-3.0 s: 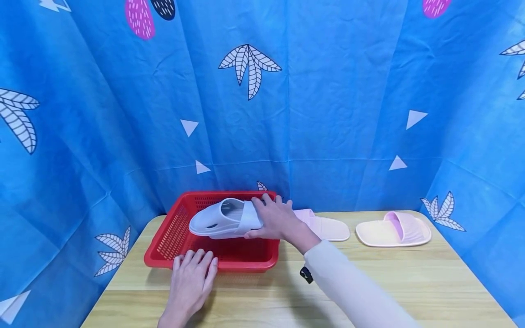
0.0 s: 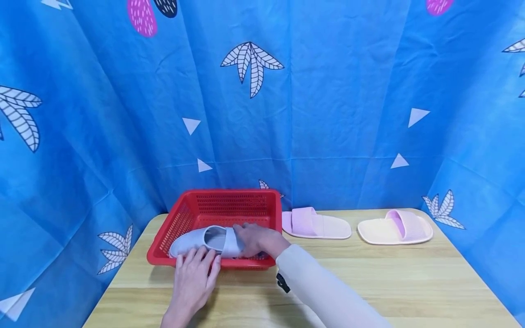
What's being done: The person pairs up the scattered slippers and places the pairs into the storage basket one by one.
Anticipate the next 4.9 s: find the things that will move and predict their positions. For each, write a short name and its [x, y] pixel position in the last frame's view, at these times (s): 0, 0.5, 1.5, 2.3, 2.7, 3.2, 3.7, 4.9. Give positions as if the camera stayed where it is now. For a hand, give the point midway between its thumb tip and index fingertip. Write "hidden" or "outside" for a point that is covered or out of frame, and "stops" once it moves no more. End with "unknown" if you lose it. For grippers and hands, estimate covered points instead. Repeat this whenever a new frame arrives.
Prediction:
left hand: [215, 259] [215, 259] [214, 257] [233, 236] [248, 232] [266, 230] [283, 223] [313, 214]
right hand: [230, 243] [230, 239] [247, 238] [271, 227] [285, 226] [305, 223] [322, 220] [366, 219]

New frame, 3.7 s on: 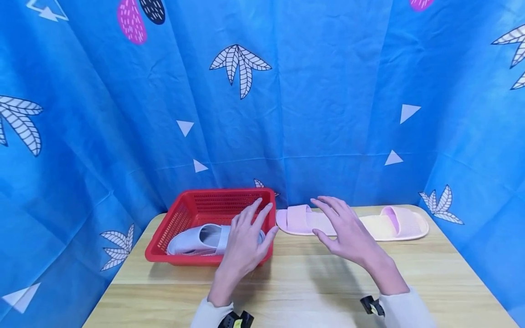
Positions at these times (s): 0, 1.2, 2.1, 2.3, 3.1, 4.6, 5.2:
left hand: [271, 220] [301, 211] [308, 207] [308, 207] [315, 208] [318, 216] [311, 220]
right hand: [310, 217] [353, 216] [372, 216] [375, 216] [383, 221] [389, 227] [389, 224]

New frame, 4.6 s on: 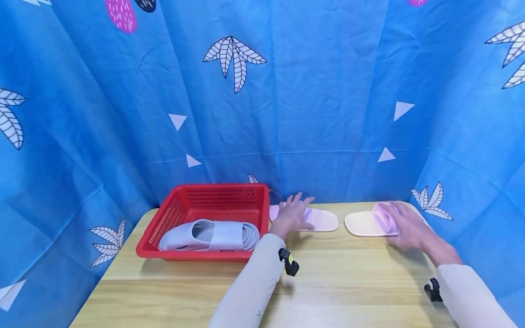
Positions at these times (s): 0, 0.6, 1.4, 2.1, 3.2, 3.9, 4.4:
pink slipper: [306, 218] [306, 218] [304, 218] [305, 217] [312, 213] [317, 205] [311, 199]
pink slipper: [381, 221] [381, 221] [381, 222] [387, 223] [391, 219] [399, 212] [400, 204]
left hand: [311, 212] [305, 216] [296, 215] [300, 213] [307, 209] [308, 202] [299, 198]
right hand: [381, 223] [381, 221] [383, 221] [387, 220] [391, 216] [399, 211] [403, 207]

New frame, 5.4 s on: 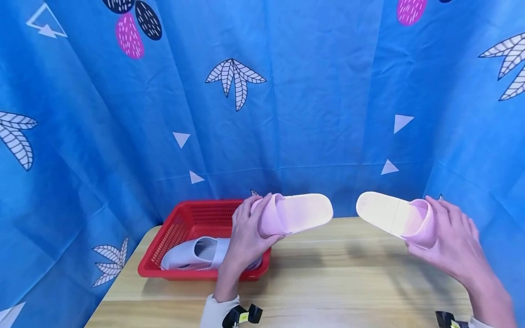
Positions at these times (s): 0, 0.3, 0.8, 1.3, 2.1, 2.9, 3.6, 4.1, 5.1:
pink slipper: [289, 214] [285, 215] [281, 218] [282, 218] [286, 221] [292, 223] [297, 226] [301, 228] [311, 233]
pink slipper: [406, 219] [404, 218] [408, 219] [397, 221] [388, 224] [378, 227] [371, 229] [368, 230] [364, 233]
right hand: [415, 223] [414, 224] [417, 224] [406, 226] [395, 227] [384, 229] [378, 231] [374, 232] [364, 235]

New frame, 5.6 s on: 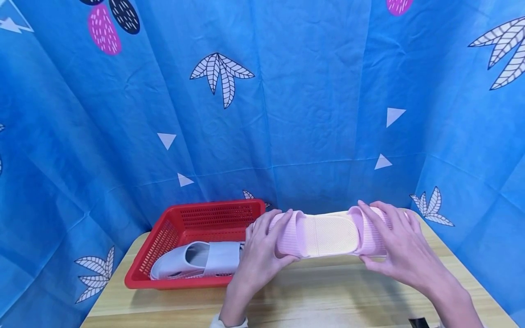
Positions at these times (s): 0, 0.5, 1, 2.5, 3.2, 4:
pink slipper: [361, 231] [359, 232] [354, 234] [344, 240] [340, 240] [340, 241]
left hand: [294, 236] [294, 236] [297, 237] [305, 241] stops
right hand: [356, 233] [352, 235] [348, 236] [340, 243] stops

